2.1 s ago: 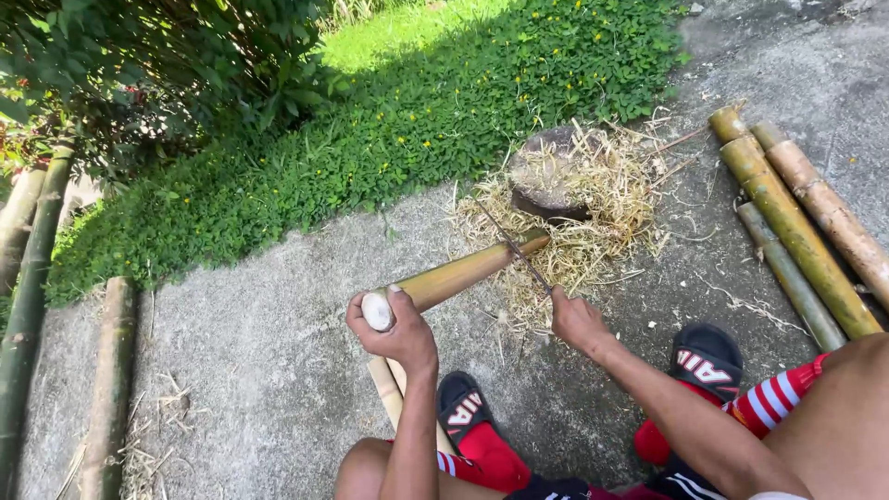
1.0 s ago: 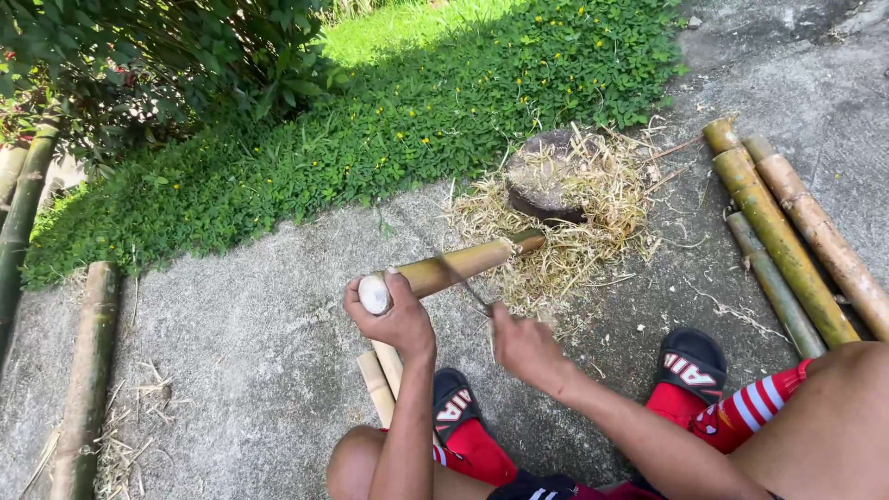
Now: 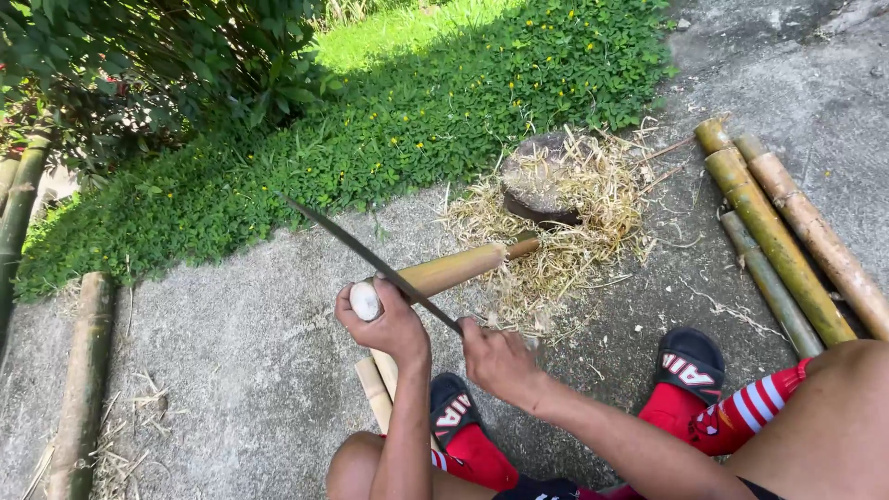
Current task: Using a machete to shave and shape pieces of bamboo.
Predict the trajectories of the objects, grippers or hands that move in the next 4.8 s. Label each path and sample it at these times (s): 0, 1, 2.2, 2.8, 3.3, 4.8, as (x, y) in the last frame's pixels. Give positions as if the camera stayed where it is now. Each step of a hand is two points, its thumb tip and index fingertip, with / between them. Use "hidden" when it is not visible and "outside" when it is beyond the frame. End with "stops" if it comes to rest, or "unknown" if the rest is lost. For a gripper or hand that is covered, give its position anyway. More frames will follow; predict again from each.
machete: (381, 267) (474, 250) (496, 264) (509, 257) (464, 269) (451, 266)
left hand: (378, 275)/(354, 280) (372, 279)/(348, 286) (387, 287)/(362, 285) (388, 289)/(360, 287) (391, 291)/(364, 286) (415, 296)/(385, 283)
right hand: (474, 339)/(467, 326) (525, 312)/(523, 302) (538, 318)/(534, 320) (548, 310)/(541, 308) (512, 324)/(507, 324) (513, 331)/(510, 314)

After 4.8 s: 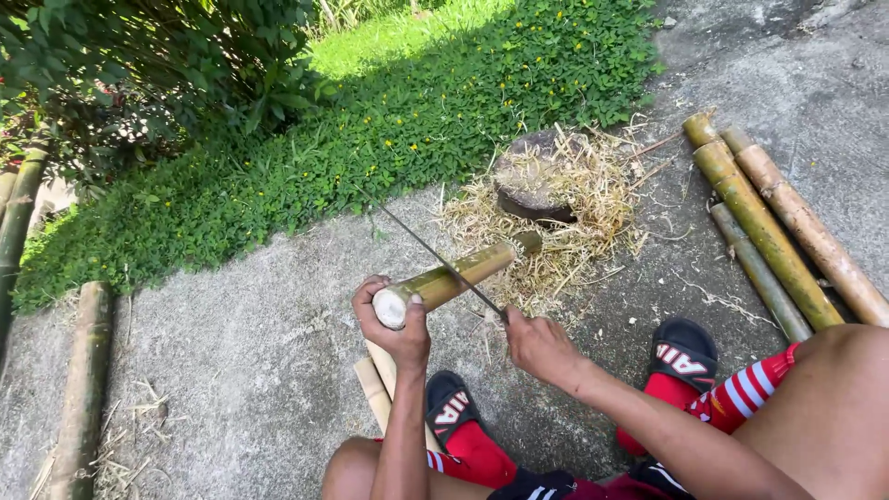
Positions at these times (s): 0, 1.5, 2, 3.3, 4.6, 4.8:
machete: (447, 267) (421, 273) (501, 268) (443, 275) (496, 251) (507, 248)
right hand: (511, 329)/(507, 312) (507, 329)/(506, 310) (546, 311)/(536, 308) (504, 327)/(505, 320) (558, 306)/(556, 305) (567, 306)/(562, 313)

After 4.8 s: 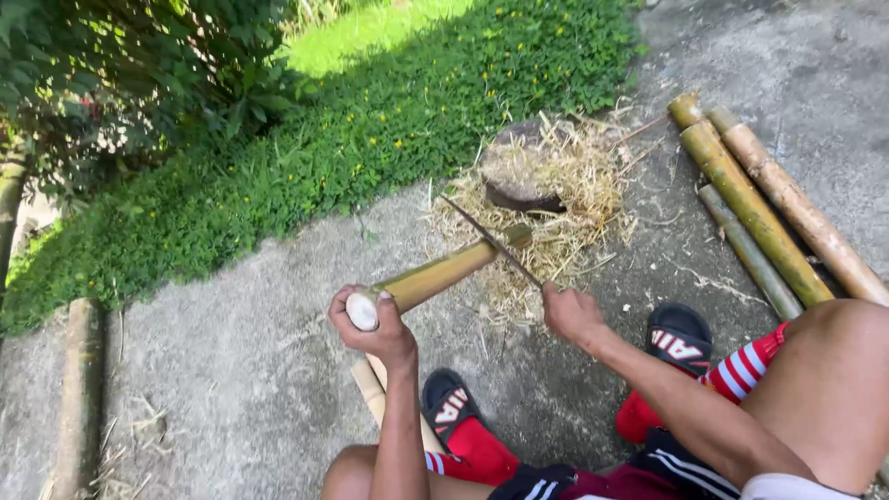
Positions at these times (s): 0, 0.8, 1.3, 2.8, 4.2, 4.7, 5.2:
short yellow-green bamboo tube: (435, 276) (435, 285) (413, 281) (424, 273) (450, 274) stops
machete: (496, 244) (509, 258) (504, 243) (514, 236) (415, 263) (486, 242) (373, 275)
left hand: (384, 295)/(353, 288) (384, 291)/(350, 286) (355, 300)/(313, 299) (378, 289)/(346, 274) (413, 301)/(379, 295) (405, 299)/(371, 291) (407, 299)/(371, 294)
right hand: (557, 301)/(553, 308) (557, 309)/(559, 309) (572, 298)/(569, 297) (557, 313)/(551, 303) (516, 323)/(511, 316) (536, 291)/(535, 284) (480, 336)/(475, 318)

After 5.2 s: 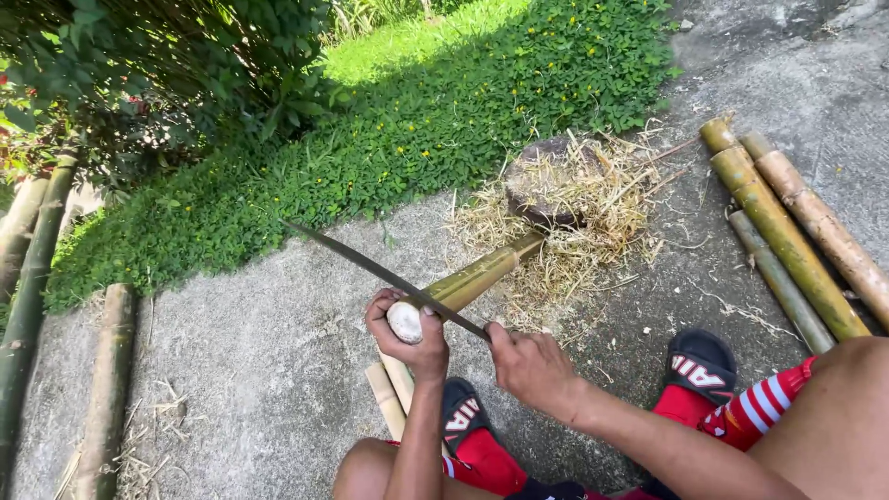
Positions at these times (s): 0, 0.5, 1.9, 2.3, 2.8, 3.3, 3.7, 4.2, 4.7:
short yellow-green bamboo tube: (467, 282) (459, 283) (452, 284) stops
machete: (394, 281) (516, 260) (511, 264) (384, 288) (453, 269) (463, 286) (457, 264) (510, 266) (400, 294)
left hand: (427, 307)/(392, 300) (414, 307)/(382, 299) (407, 315)/(377, 309) (413, 313)/(383, 304) (403, 312)/(373, 305) stops
right hand: (498, 347)/(494, 329) (555, 306)/(553, 301) (551, 311)/(553, 305) (494, 350)/(490, 337) (522, 318)/(520, 315) (516, 325)/(515, 327) (517, 318)/(513, 321) (548, 304)/(546, 305) (486, 353)/(487, 342)

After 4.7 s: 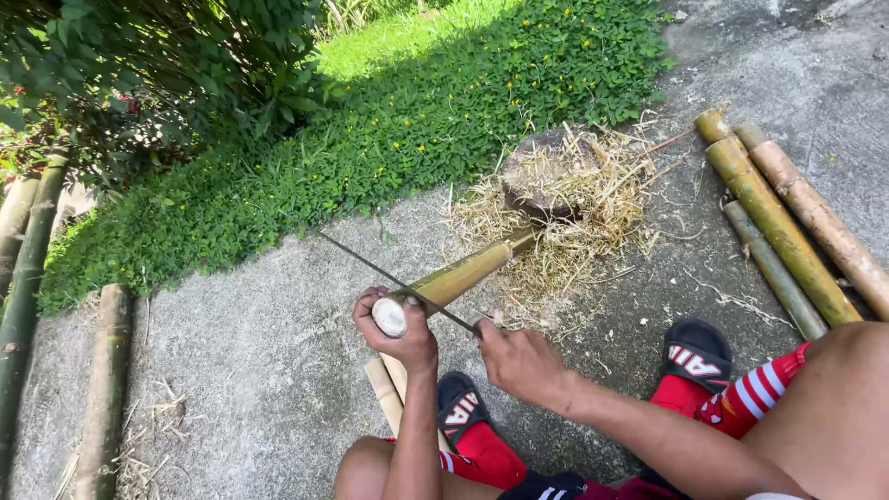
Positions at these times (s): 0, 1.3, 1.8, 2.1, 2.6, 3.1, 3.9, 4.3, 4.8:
machete: (403, 286) (392, 270) (510, 261) (490, 270) (447, 266) (512, 246) (433, 263) (511, 263) (441, 272)
left hand: (410, 302)/(379, 298) (404, 296)/(376, 295) (403, 298)/(374, 300) (402, 296)/(375, 299) (395, 291)/(367, 294) (387, 289)/(356, 291) (414, 299)/(384, 293) (411, 302)/(380, 298) (417, 303)/(388, 300)
right hand: (489, 344)/(490, 334) (487, 340)/(485, 328) (555, 303)/(549, 304) (540, 318)/(534, 324) (508, 321)/(508, 319) (556, 298)/(554, 299) (507, 330)/(510, 320) (554, 301)/(549, 304) (513, 336)/(513, 334)

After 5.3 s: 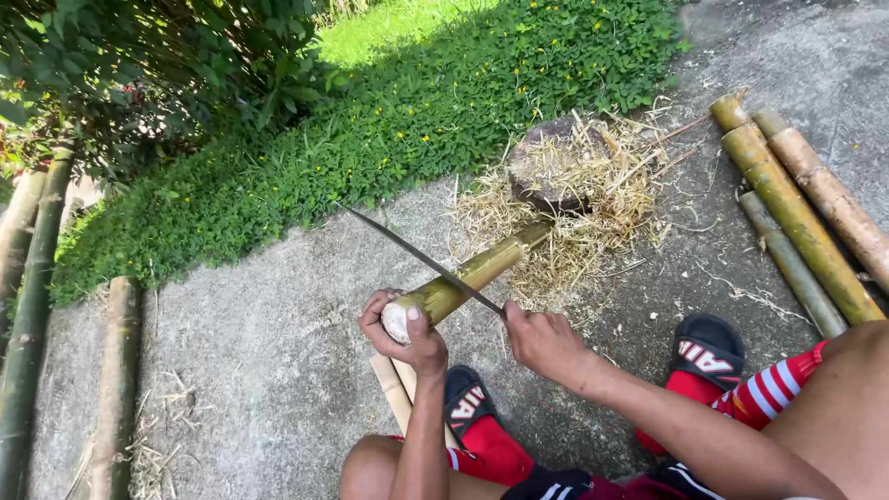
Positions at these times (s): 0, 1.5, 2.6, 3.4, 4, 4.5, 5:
machete: (426, 261) (389, 270) (459, 249) (482, 245) (509, 251) (447, 277) (431, 255)
left hand: (410, 307)/(386, 299) (419, 305)/(392, 298) (392, 302)/(372, 302) (392, 302)/(368, 298) (390, 305)/(365, 303) (396, 295)/(373, 296) (394, 299)/(373, 299)
right hand: (507, 321)/(509, 304) (499, 338)/(501, 334) (527, 303)/(523, 310) (536, 290)/(537, 296) (547, 292)/(545, 295) (506, 324)/(509, 325) (509, 312)/(512, 316)

